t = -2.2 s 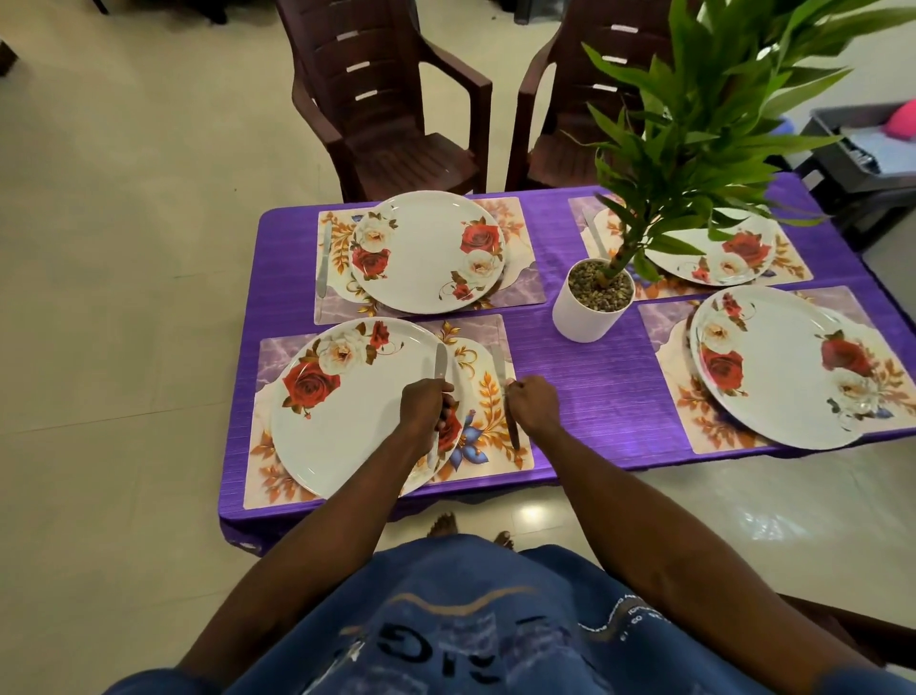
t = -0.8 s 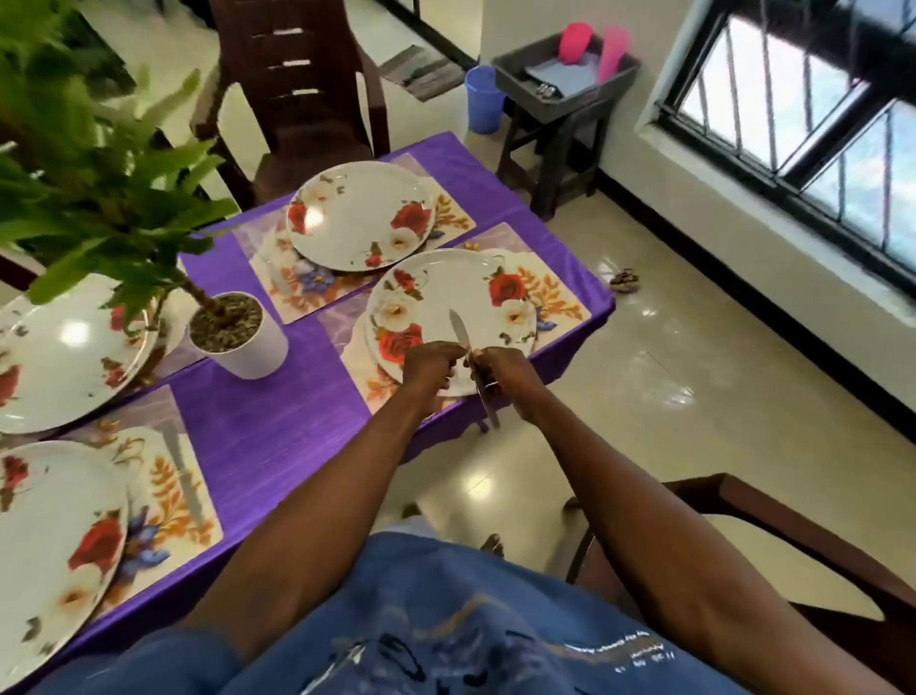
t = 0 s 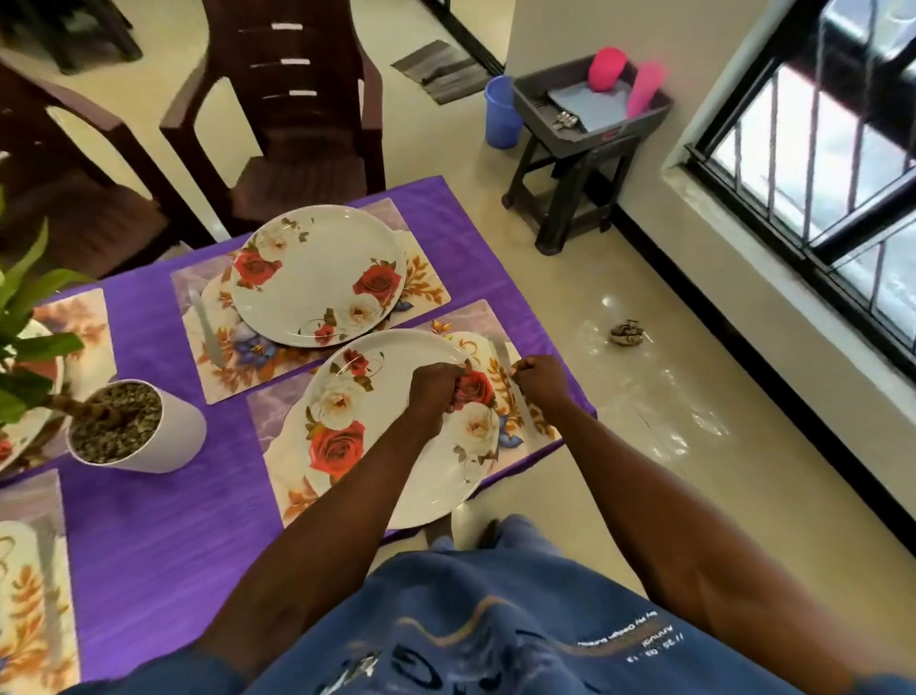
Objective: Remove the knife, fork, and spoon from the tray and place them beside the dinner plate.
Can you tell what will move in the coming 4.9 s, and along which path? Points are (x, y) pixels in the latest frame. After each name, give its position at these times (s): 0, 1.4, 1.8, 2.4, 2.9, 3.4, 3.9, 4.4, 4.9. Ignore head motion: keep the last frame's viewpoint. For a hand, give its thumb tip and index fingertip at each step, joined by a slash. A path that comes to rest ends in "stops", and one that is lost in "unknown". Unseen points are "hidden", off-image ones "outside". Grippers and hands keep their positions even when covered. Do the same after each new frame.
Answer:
silver table knife: (515, 385) (518, 370) (521, 374) (517, 361) stops
left hand: (465, 369)/(469, 380) (465, 372)/(474, 387) (473, 378)/(479, 390) (608, 299)/(618, 299) (641, 262)/(644, 273) (577, 144)/(575, 152) (564, 102)/(562, 110) (566, 90)/(561, 96) (562, 128)/(550, 126)
right hand: (517, 376)/(513, 380) (515, 367)/(515, 350) (516, 367)/(513, 346) (629, 296)/(626, 303) (679, 265)/(680, 271) (635, 152)/(628, 158) (617, 92)/(612, 95) (607, 80)/(604, 77) (594, 114)/(588, 113)

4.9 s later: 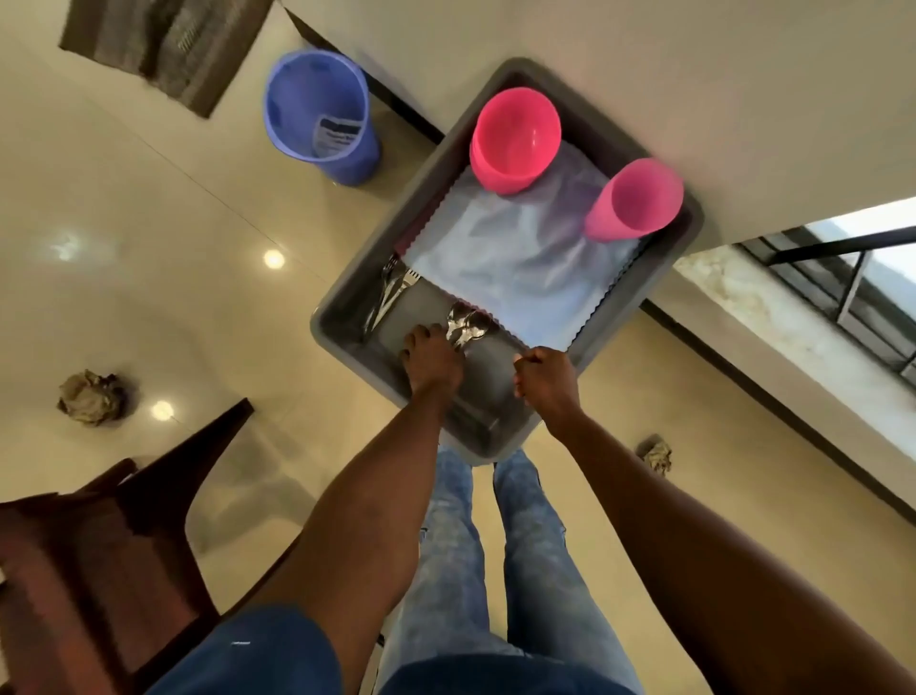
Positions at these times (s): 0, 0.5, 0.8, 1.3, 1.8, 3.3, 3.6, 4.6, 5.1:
silver spoon: (461, 338) (450, 367) (416, 433) (180, 664) outside outside outside outside outside
silver spoon: (457, 334) (450, 368) (416, 434) (180, 663) outside outside outside outside outside
silver spoon: (452, 331) (448, 365) (413, 430) (181, 653) outside outside outside outside outside
silver spoon: (451, 330) (448, 365) (413, 430) (178, 653) outside outside outside outside outside
left hand: (464, 351)/(437, 334) (454, 379)/(460, 383) (420, 433)/(436, 453) (191, 641)/(197, 645) outside outside outside outside outside
right hand: (525, 363)/(514, 375) (524, 374)/(515, 387) (474, 409)/(465, 424) (249, 562)/(248, 577) outside outside outside outside outside

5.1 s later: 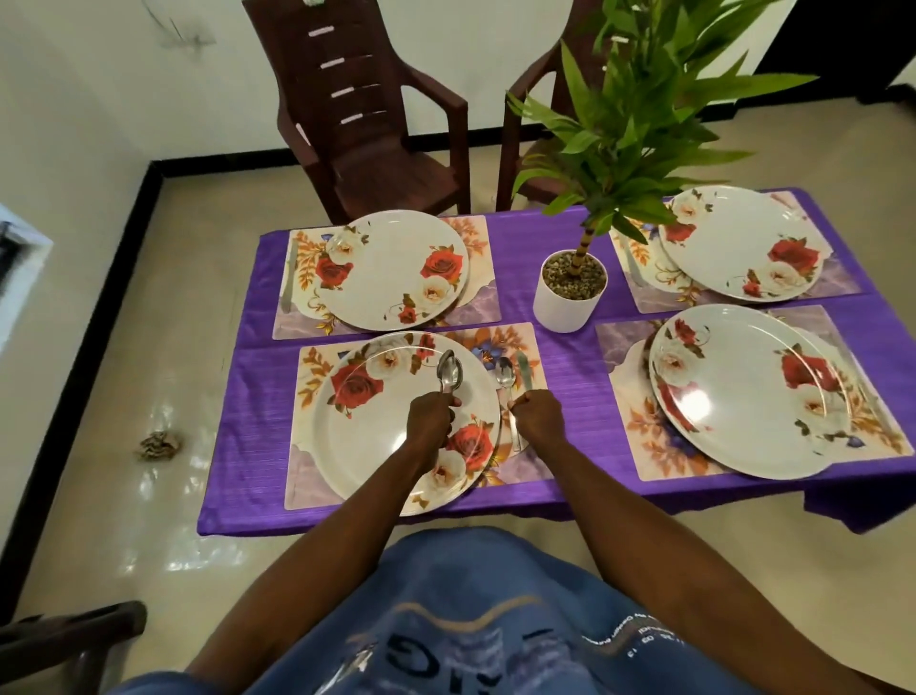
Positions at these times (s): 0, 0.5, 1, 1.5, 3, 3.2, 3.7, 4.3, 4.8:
silver spoon: (447, 394) (453, 393) (506, 392) (668, 387) (843, 387) (833, 394) (841, 392) (847, 387) (850, 385)
silver spoon: (445, 393) (451, 391) (504, 391) (663, 382) (833, 366) (840, 372) (814, 374) (818, 375) (891, 366)
silver spoon: (444, 390) (450, 389) (502, 387) (661, 377) (820, 352) (826, 360) (801, 360) (804, 361) (888, 360)
left hand: (449, 401)/(461, 403) (457, 399)/(468, 401) (507, 390)/(515, 395) (671, 390)/(674, 393) (843, 351)/(838, 364) (854, 353)/(841, 373) (823, 359)/(810, 366) (821, 361)/(822, 371) (904, 359)/(902, 373)
right hand: (520, 412)/(515, 419) (523, 401)/(521, 408) (557, 391)/(560, 410) (690, 386)/(685, 390) (849, 380)/(855, 378) (844, 382)/(843, 380) (837, 375)/(844, 379) (848, 363)/(851, 372) outside

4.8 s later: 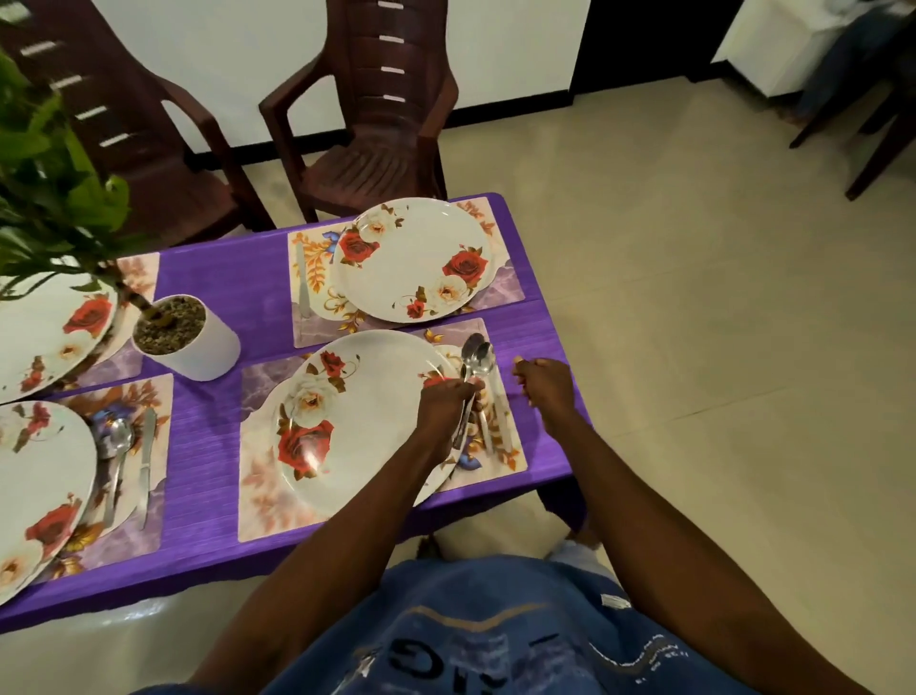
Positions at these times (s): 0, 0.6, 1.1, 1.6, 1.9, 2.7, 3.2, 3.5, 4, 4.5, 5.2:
silver spoon: (467, 390) (734, 350) (758, 293) (649, 178) (587, 142) (424, 82) (341, 155) (328, 200) (297, 252) (313, 277) (312, 278)
silver spoon: (464, 384) (709, 338) (720, 287) (624, 187) (559, 157) (423, 96) (357, 174) (364, 206) (338, 235) (355, 231) (355, 242)
left hand: (476, 382)/(480, 395) (719, 348)/(723, 351) (725, 276)/(733, 282) (620, 180)/(629, 173) (556, 150)/(561, 142) (412, 94)/(416, 87) (343, 178)/(345, 166) (350, 213)/(349, 199) (329, 242)/(328, 245) (346, 238)/(347, 249) (350, 245)/(350, 256)
right hand: (517, 361)/(513, 375) (728, 339)/(732, 343) (758, 283)/(749, 283) (645, 170)/(641, 169) (578, 131)/(579, 135) (413, 83)/(420, 80) (337, 162)/(341, 158) (322, 210)/(323, 202) (301, 260)/(293, 246) (309, 282)/(309, 282) (291, 277)/(299, 278)

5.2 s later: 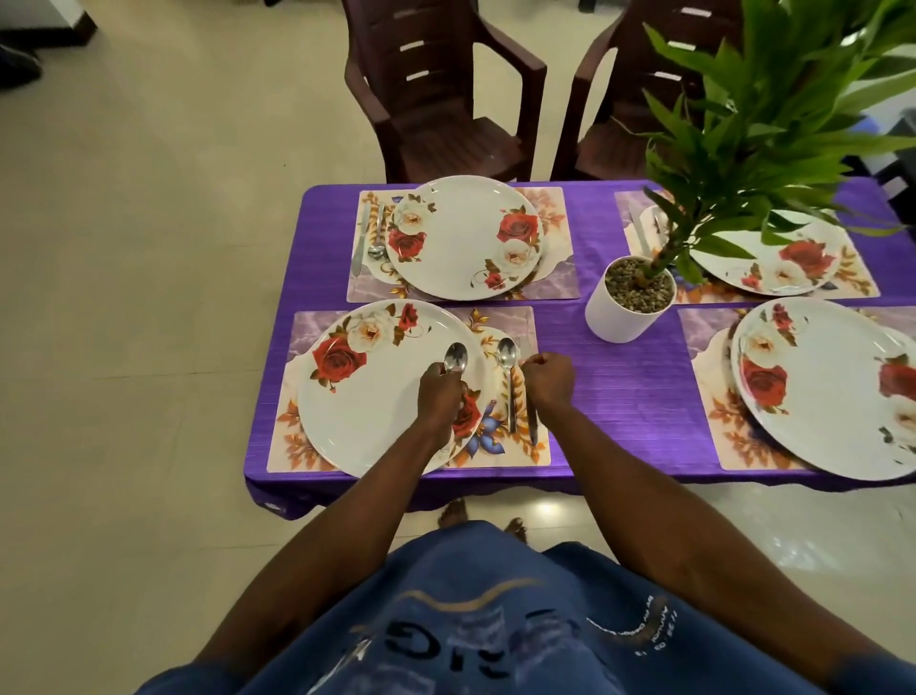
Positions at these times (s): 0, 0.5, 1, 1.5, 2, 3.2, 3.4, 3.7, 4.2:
silver spoon: (449, 387) (568, 401) (770, 425) (914, 432) outside outside outside outside outside
left hand: (453, 366)/(459, 369) (577, 375)/(575, 387) (752, 406)/(769, 413) (908, 399)/outside (910, 352)/(912, 362) (910, 346)/outside outside outside outside
right hand: (531, 370)/(522, 372) (607, 381)/(606, 393) (781, 423)/(764, 430) outside/(905, 426) outside outside outside outside outside

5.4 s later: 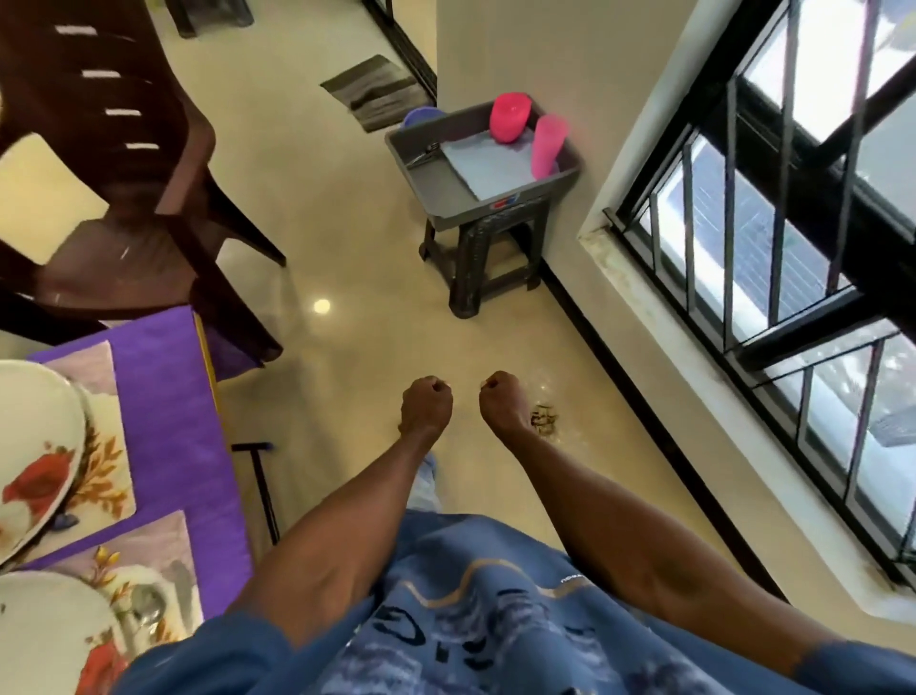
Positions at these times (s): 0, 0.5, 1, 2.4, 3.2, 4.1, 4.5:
bunch of silver forks: (422, 155) (422, 155) (422, 155) (419, 154) (437, 97) (401, 118) (339, 166)
left hand: (440, 389)/(447, 398) (410, 221)/(412, 233) (402, 139)/(404, 151) (398, 118)/(398, 125) (424, 76)/(422, 78) (412, 88)/(410, 105) (339, 135)/(342, 141)
right hand: (491, 392)/(482, 392) (459, 214)/(449, 220) (456, 132)/(450, 133) (421, 141)/(420, 142) (436, 86)/(432, 82) (399, 94)/(400, 93) (337, 140)/(340, 145)

